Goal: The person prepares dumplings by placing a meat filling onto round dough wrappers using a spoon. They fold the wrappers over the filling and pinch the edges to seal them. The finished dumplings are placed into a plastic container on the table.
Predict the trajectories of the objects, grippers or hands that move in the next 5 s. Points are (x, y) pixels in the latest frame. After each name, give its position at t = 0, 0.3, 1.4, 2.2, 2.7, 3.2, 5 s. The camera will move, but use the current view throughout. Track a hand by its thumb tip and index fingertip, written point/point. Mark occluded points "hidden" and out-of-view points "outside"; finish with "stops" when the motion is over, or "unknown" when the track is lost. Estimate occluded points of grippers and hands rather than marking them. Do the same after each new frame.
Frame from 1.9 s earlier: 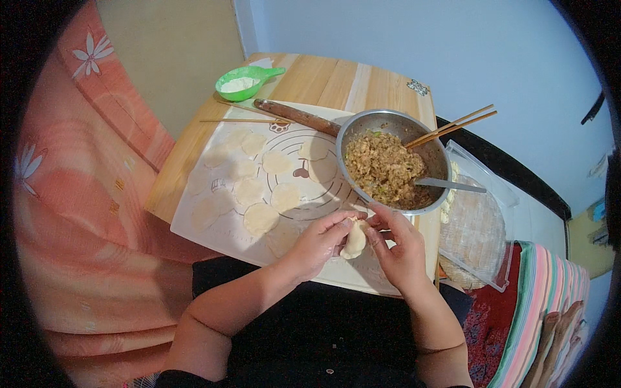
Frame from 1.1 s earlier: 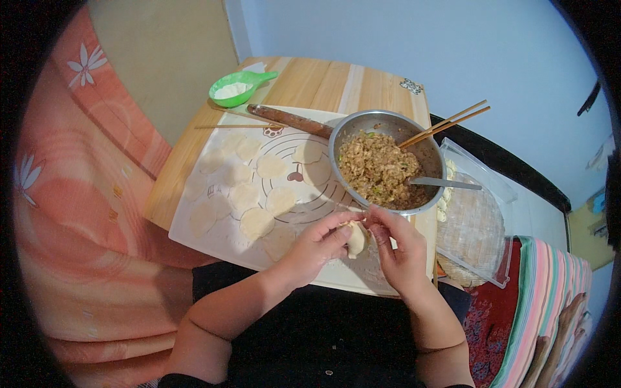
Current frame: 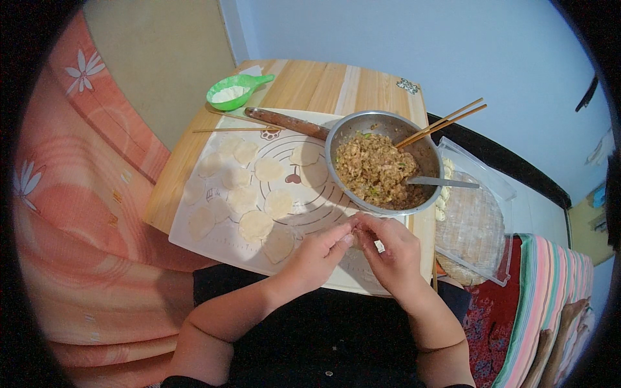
left hand: (349, 239)/(355, 221) (350, 231)/(359, 212) (356, 241)/(360, 212) (359, 253)/(352, 198) (357, 257)/(353, 201) (354, 255)/(360, 213) (327, 231)/(324, 224)
right hand: (364, 235)/(363, 211) (366, 233)/(370, 205) (368, 233)/(374, 205) (367, 244)/(370, 213) (369, 250)/(366, 223) (375, 246)/(371, 232) (396, 232)/(398, 236)

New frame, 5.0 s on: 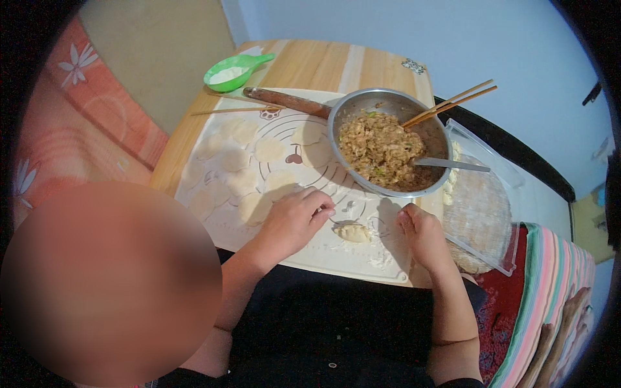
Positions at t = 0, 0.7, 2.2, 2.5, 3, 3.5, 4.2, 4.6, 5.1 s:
left hand: (329, 213)/(325, 206) (332, 190)/(333, 203) (288, 115)/(289, 105) (264, 90)/(290, 83) (285, 139)/(286, 127) (319, 200)/(327, 189) (320, 192)/(326, 183) (333, 219)/(339, 209) (346, 226)/(348, 220)
right hand: (402, 215)/(403, 219) (395, 200)/(400, 228) (292, 92)/(269, 104) (294, 91)/(305, 82) (346, 166)/(334, 163) (360, 239)/(362, 212) (355, 224)/(355, 220) (382, 231)/(382, 222) (374, 232)/(372, 224)

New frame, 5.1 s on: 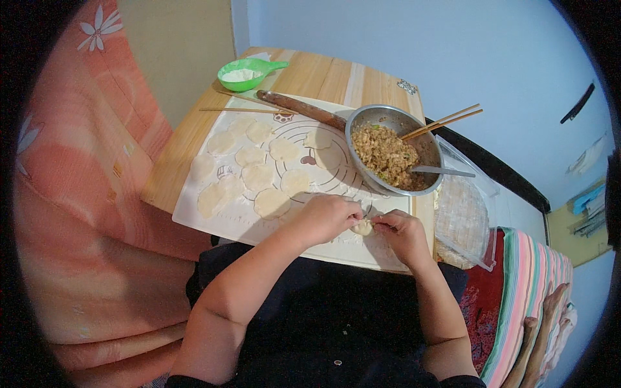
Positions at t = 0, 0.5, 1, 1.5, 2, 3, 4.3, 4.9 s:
pleated dumpling: (362, 227) (361, 227) (382, 237) (421, 220) (423, 211) (421, 203) (434, 215) (434, 215)
round dough wrapper: (318, 139) (318, 139) (318, 139) (318, 139) (318, 139) hidden (320, 138) (303, 126)
left hand: (354, 222)/(355, 217) (344, 200)/(347, 192) (343, 202)/(346, 193) (333, 195)/(339, 184) (327, 213)/(332, 203) (330, 205)/(338, 196) (321, 147)/(319, 139) (290, 115)/(299, 115)
right hand: (378, 227)/(376, 221) (363, 236)/(365, 210) (385, 249)/(385, 232) (430, 214)/(417, 211) (421, 221)/(424, 206) (419, 212)/(420, 209) (378, 234)/(376, 228) (357, 193)/(343, 193)

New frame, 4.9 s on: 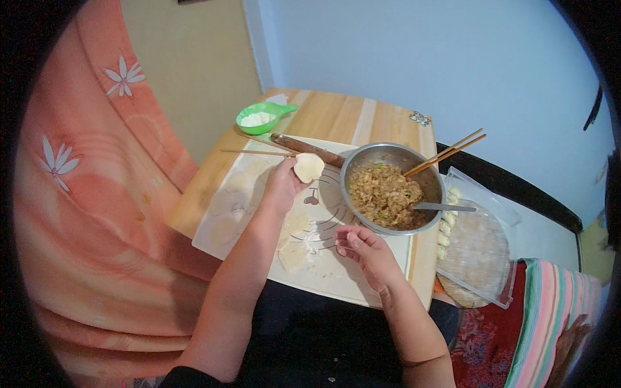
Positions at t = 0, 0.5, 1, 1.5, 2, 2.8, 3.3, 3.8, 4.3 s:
round dough wrapper: (309, 168) (339, 252) (342, 252) (332, 223) (336, 226) (340, 234) stops
flat metal filling spoon: (443, 207) (443, 207) (443, 207) (440, 200) (424, 213) (408, 215) (405, 214) (384, 229) (391, 216)
left hand: (295, 158)/(305, 158) (334, 234)/(335, 235) (345, 246)/(354, 245) (327, 215)/(340, 215) (332, 218)/(345, 218) (333, 224)/(350, 225) (331, 216)/(358, 220) (323, 213)/(352, 218) (325, 210)/(355, 217)
right hand: (349, 232)/(338, 231) (349, 242)/(347, 238) (359, 260)/(362, 241) (445, 202)/(443, 198) (440, 209)/(438, 215) (437, 205)/(425, 211) (443, 206)/(429, 209) (427, 234)/(419, 228) (438, 221)/(428, 217)

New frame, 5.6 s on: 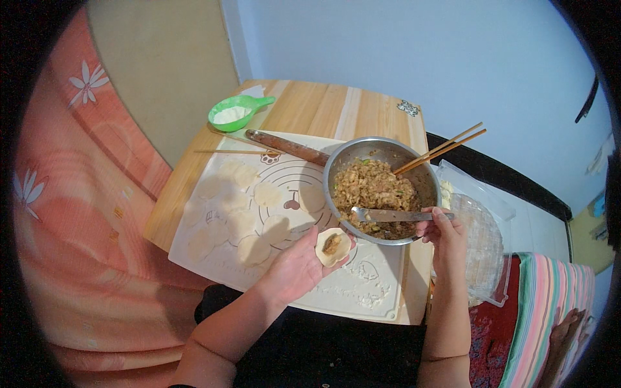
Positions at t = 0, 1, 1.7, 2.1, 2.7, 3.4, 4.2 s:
round dough wrapper: (333, 247) (331, 250) (335, 254) (340, 257) (341, 264) (341, 267) (335, 268)
flat metal filling spoon: (398, 215) (390, 238) (434, 212) stops
left hand: (312, 226)/(344, 230) (309, 225)/(343, 230) (313, 229)/(348, 234) (312, 232)/(350, 234) (321, 244)/(355, 239) (326, 255)/(347, 238) (338, 278)/(341, 247)
right hand: (436, 208)/(425, 210) (441, 235)/(427, 231) (456, 208)/(455, 205) (423, 251)/(435, 229) (355, 286)/(346, 277) (356, 268)/(354, 258) (359, 269)/(364, 253)

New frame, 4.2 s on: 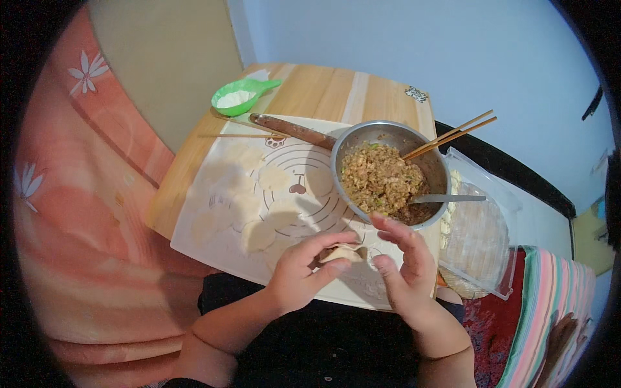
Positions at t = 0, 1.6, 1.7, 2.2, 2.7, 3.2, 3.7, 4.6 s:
round dough wrapper: (343, 255) (343, 262) (342, 261) (344, 265) (346, 256) (344, 253) (348, 264) (362, 250)
left hand: (345, 265)/(349, 233) (348, 275)/(351, 242) (347, 275)/(350, 244) (349, 277)/(352, 241) (341, 268)/(343, 232) (342, 264)/(343, 230) (350, 276)/(357, 247) (360, 267)/(358, 235)
right hand: (369, 256)/(373, 240) (366, 269)/(364, 259) (366, 268)/(366, 257) (363, 270)/(364, 256) (372, 256)/(374, 248) (365, 266)/(369, 251) (362, 270)/(361, 252) (375, 254)/(376, 247)

